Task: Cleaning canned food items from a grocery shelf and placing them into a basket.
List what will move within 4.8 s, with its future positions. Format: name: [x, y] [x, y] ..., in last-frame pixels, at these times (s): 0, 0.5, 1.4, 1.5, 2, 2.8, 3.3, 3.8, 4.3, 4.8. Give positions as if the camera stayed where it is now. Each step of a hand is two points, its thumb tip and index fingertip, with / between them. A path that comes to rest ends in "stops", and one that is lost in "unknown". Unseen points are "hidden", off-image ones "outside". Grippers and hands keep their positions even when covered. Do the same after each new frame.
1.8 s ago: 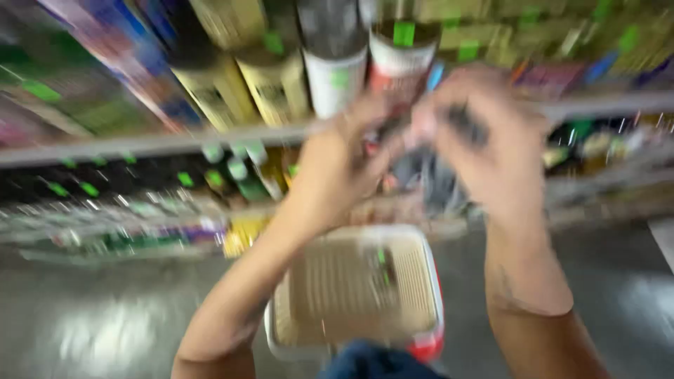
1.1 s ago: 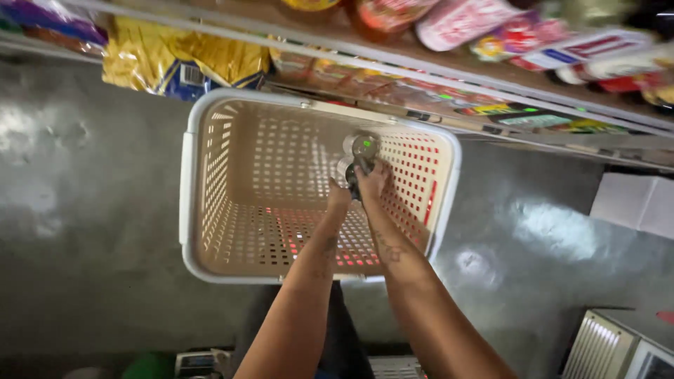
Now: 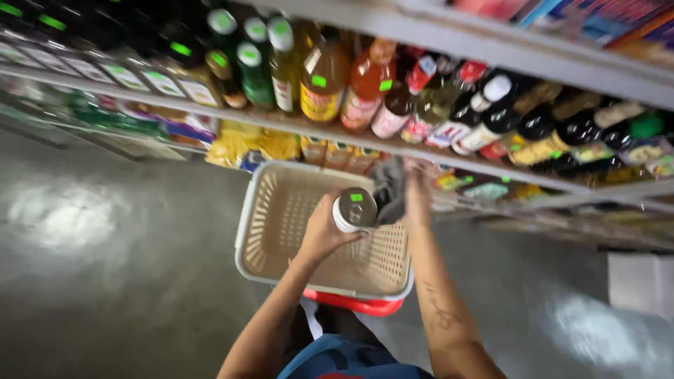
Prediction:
grey cleaning cloth: [390, 189] [368, 168] [378, 159] [374, 160] [375, 179] [369, 186] [382, 165] [393, 158] [372, 156] [395, 146]
white Delimondo can: [355, 210] [354, 152] [361, 134] [364, 140] [374, 131] [367, 136] [373, 149] [372, 154] [363, 145] [367, 154]
left hand: [365, 235]/[347, 192] [337, 139]/[331, 118] [374, 129]/[353, 95] [367, 131]/[363, 100] [392, 152]/[355, 97] [387, 153]/[347, 85] [386, 173]/[373, 110] [373, 171]/[376, 112] [376, 174]/[362, 110] [335, 112]/[348, 96]
right hand: [401, 159]/[406, 156] [376, 157]/[379, 125] [363, 159]/[384, 121] [383, 148]/[392, 111] [411, 150]/[416, 121] [415, 137]/[404, 129] [370, 162]/[371, 148] [384, 142]/[406, 120] [373, 132]/[362, 110] [404, 129]/[389, 115]

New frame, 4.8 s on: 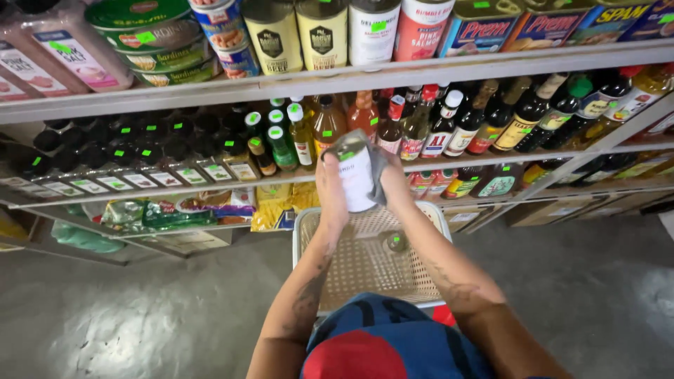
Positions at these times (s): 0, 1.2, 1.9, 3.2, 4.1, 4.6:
grey cleaning cloth: [375, 168] [395, 139] [361, 179] outside outside outside
white Delimondo can: [355, 176] [364, 162] [344, 159] outside outside outside
left hand: [328, 159]/[335, 148] [378, 186]/[347, 146] [353, 163]/[335, 147] outside outside outside
right hand: [376, 155]/[364, 150] [386, 144]/[390, 134] [354, 181]/[357, 144] outside outside outside

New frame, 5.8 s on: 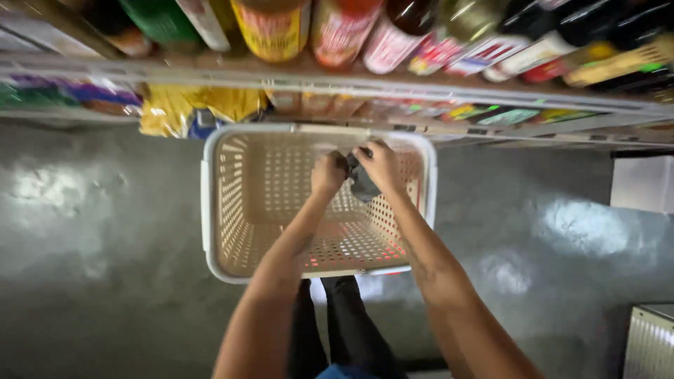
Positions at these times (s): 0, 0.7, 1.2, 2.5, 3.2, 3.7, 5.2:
grey cleaning cloth: [362, 181] [357, 195] [407, 203] [385, 173] [340, 178] [318, 178] [325, 208]
white Delimondo can: hidden [344, 178] [334, 198] [325, 135] [337, 171] [331, 153] [312, 137]
left hand: [344, 168]/[344, 167] [336, 196]/[332, 161] [346, 228]/[321, 174] [330, 123]/[326, 98] [379, 224]/[341, 118] [371, 209]/[338, 111] [315, 212]/[276, 70]
right hand: [355, 153]/[361, 151] [347, 188]/[347, 160] [419, 190]/[419, 179] [369, 183]/[375, 114] [340, 178]/[342, 159] [331, 195]/[329, 190] [396, 141]/[338, 126]

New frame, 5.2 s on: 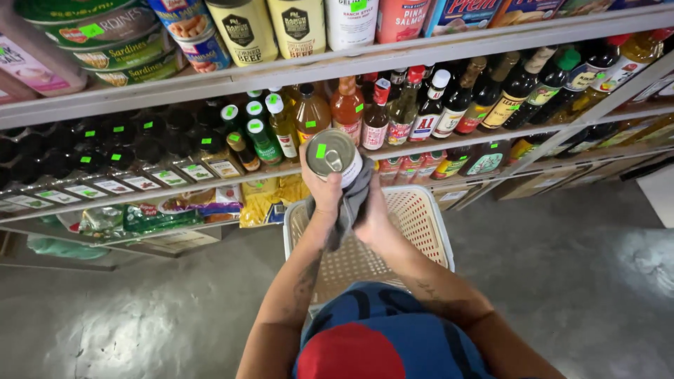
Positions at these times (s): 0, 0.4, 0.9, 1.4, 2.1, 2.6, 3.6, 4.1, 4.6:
grey cleaning cloth: [352, 205] [379, 167] [370, 170] [358, 161] [372, 202] [357, 183] [429, 99] [414, 1] [409, 16]
white Delimondo can: [334, 158] [351, 174] [356, 182] [358, 180] [359, 167] [348, 163] [392, 12] outside outside
left hand: [342, 183]/[314, 140] [359, 203]/[342, 152] [325, 171]/[347, 157] [333, 168]/[350, 158] [330, 152]/[338, 135] [353, 161]/[344, 146] [428, 74]/outside outside outside
right hand: [375, 157]/[347, 163] [377, 159]/[375, 149] [373, 173]/[375, 167] [369, 169]/[367, 164] [384, 139]/[366, 142] [363, 149]/[357, 131] [383, 79]/[410, 8] outside outside

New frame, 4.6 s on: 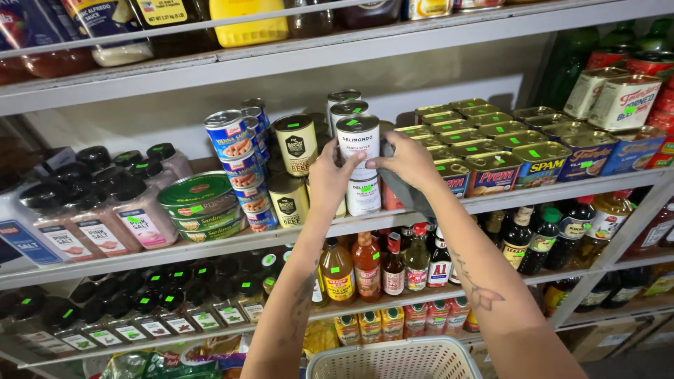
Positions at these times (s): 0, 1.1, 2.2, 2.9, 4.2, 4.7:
grey cleaning cloth: [405, 189] [342, 215] outside outside [456, 369] [456, 369]
cream corned beef can: [297, 144] [300, 142] [406, 375] outside stops
cream corned beef can: [290, 200] [290, 200] [290, 200] [290, 200] [290, 200] [296, 185]
cream corned beef can: [329, 202] [329, 202] [329, 202] [329, 202] [329, 202] [320, 178]
left hand: [368, 157]/[340, 143] [288, 141]/[271, 123] outside/[393, 371] outside [394, 271]/[396, 264] [307, 195]/[299, 170]
right hand: [366, 167]/[380, 143] [319, 172]/[319, 120] outside/[410, 354] outside [415, 275]/[413, 266] [328, 189]/[330, 174]

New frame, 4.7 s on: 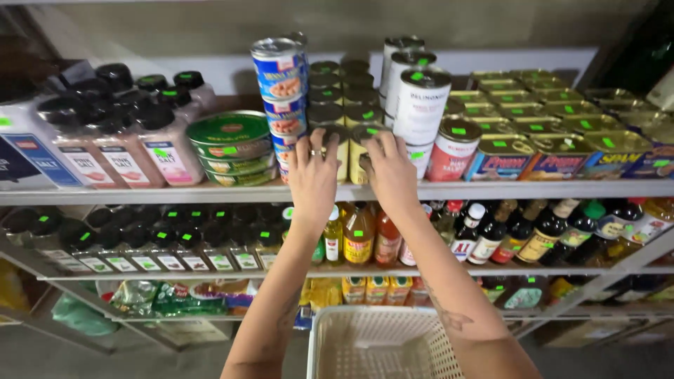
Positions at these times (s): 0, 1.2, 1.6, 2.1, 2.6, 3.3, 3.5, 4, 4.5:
cream corned beef can: [329, 153] [338, 160] [369, 268] [348, 376] [351, 377] outside stops
cream corned beef can: [368, 153] [390, 166] [417, 270] [423, 348] [422, 344] [409, 366] stops
cream corned beef can: [325, 116] [325, 116] [325, 116] [325, 116] [325, 116] [325, 116] [324, 128] [333, 134] [334, 149]
cream corned beef can: [363, 115] [363, 115] [363, 115] [363, 115] [363, 115] [363, 115] [354, 137] [359, 150] [362, 161]
left hand: [337, 165]/[334, 135] [354, 176]/[336, 168] [373, 280]/[370, 250] [359, 361]/[359, 354] [358, 365]/[360, 364] [351, 177]/[353, 165] [340, 143]/[336, 133] [339, 141]/[338, 135] [342, 153]/[341, 141]
right hand: [362, 162]/[367, 145] [367, 179]/[394, 171] [395, 291]/[413, 259] [419, 351]/[429, 329] [433, 358]/[428, 334] [376, 198]/[372, 179] [369, 147]/[361, 123] [377, 153]/[371, 137] [370, 155]/[367, 124]

